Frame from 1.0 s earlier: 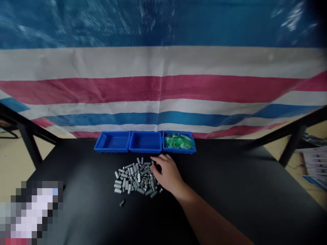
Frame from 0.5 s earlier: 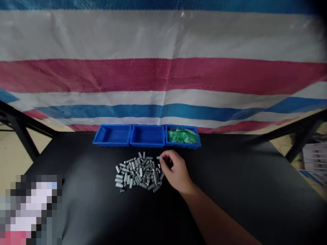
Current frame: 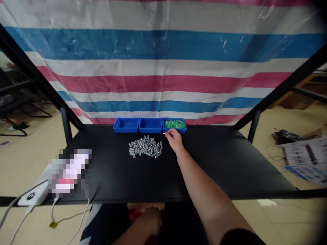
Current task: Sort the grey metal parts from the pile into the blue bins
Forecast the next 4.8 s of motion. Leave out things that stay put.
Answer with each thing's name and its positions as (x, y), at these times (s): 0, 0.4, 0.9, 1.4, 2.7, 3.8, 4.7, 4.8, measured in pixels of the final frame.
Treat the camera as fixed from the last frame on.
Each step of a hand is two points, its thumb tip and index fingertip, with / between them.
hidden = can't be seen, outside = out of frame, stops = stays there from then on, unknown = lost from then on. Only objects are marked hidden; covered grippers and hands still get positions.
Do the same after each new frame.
grey metal cylinder: (165, 133) (164, 133) (163, 132) (165, 134) (122, 125) stops
small silver screw: hidden hidden hidden hidden (156, 135) (151, 121) stops
right hand: (165, 133)/(167, 134) (165, 132)/(165, 133) (165, 133)/(165, 134) (167, 132)/(166, 133) (160, 138)/(157, 137) (159, 135)/(159, 131) (161, 145)/(159, 142) (163, 146)/(160, 144)

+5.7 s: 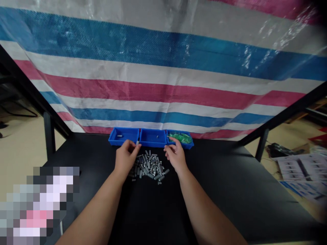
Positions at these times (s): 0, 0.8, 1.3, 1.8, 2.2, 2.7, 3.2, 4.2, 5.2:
grey metal cylinder: (137, 143) (124, 136) (124, 136) (124, 136) (124, 136) (124, 136) (124, 136) (124, 136) hidden
grey metal cylinder: hidden hidden hidden hidden (143, 154) (127, 139) (132, 135) stops
left hand: (140, 145)/(136, 148) (134, 147)/(135, 146) (144, 157)/(147, 156) (146, 159)/(150, 152) (145, 155)/(144, 156) (131, 141)/(128, 134) (132, 149)/(134, 146) (131, 162)/(133, 160) (128, 148)/(130, 146)
right hand: (164, 146)/(168, 139) (165, 144)/(165, 139) (157, 157)/(154, 154) (157, 157)/(156, 156) (160, 159)/(159, 157) (161, 161)/(157, 157) (161, 161)/(159, 160) (161, 160)/(158, 156) (163, 161)/(158, 159)

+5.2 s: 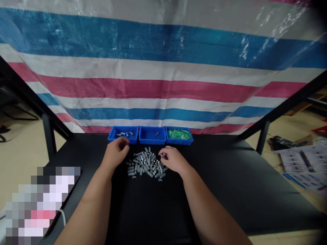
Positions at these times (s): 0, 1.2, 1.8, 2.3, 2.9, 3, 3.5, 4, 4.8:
grey metal cylinder: (162, 156) (146, 136) (146, 136) (137, 132) (127, 127) hidden hidden hidden hidden
left hand: (128, 147)/(129, 144) (134, 155)/(136, 155) (143, 139)/(145, 136) (148, 137)/(149, 135) (131, 129)/(129, 126) (127, 134)/(126, 133) (130, 152)/(132, 151) stops
right hand: (163, 158)/(158, 156) (156, 152)/(155, 153) (157, 153)/(156, 153) (158, 152)/(157, 152) (156, 155)/(153, 154) (157, 155)/(154, 155) (153, 158)/(151, 159) (155, 147)/(157, 148) (159, 158)/(156, 157)

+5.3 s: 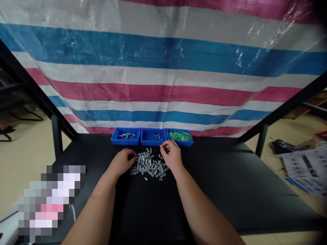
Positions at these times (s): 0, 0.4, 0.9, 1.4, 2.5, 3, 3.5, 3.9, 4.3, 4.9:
left hand: (136, 157)/(137, 157) (135, 154)/(136, 155) (145, 138)/(143, 137) (136, 148)/(135, 146) (130, 151)/(129, 151) (127, 146)/(128, 144) (129, 160)/(131, 154) (134, 159)/(135, 157) (147, 158)/(146, 152) (140, 155)/(142, 154)
right hand: (162, 146)/(162, 146) (163, 147)/(163, 149) (164, 148)/(164, 149) (164, 159)/(161, 157) (164, 163)/(159, 160) (163, 161)/(160, 161) (159, 144)/(160, 139) (156, 153)/(154, 151) (151, 157)/(151, 159) (149, 163)/(145, 160)

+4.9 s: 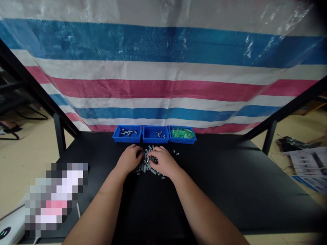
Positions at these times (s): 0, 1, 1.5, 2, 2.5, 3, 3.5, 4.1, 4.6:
left hand: (142, 152)/(144, 152) (130, 136)/(130, 132) (132, 160)/(134, 156) (130, 167)/(133, 164) (132, 154)/(131, 154) (126, 141)/(126, 135) (141, 153)/(144, 150) (148, 154)/(149, 153) (129, 137)/(128, 132)
right hand: (151, 161)/(147, 158) (168, 155)/(165, 152) (167, 156)/(165, 156) (165, 147)/(163, 142) (167, 151)/(163, 149) (170, 157)/(166, 153) (163, 143)/(162, 139) (166, 145)/(164, 145) (158, 155)/(154, 153)

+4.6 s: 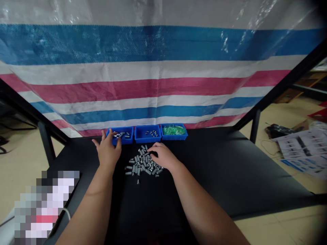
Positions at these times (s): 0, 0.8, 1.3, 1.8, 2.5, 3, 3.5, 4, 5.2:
grey metal cylinder: hidden hidden hidden hidden hidden hidden (165, 159) (150, 157) (151, 155)
left hand: (120, 139)/(119, 134) (134, 152)/(133, 151) (123, 143)/(122, 141) (148, 158)/(150, 156) (145, 158)/(148, 154) (137, 157)/(137, 157) (121, 144)/(117, 139) (151, 161)/(151, 155) (149, 161)/(150, 153)
right hand: (151, 154)/(146, 152) (160, 149)/(156, 146) (168, 158)/(163, 156) (152, 156)/(151, 152) (150, 156)/(149, 155) (159, 156)/(158, 153) (165, 164)/(164, 161) (152, 157)/(154, 154) (152, 156)/(155, 154)

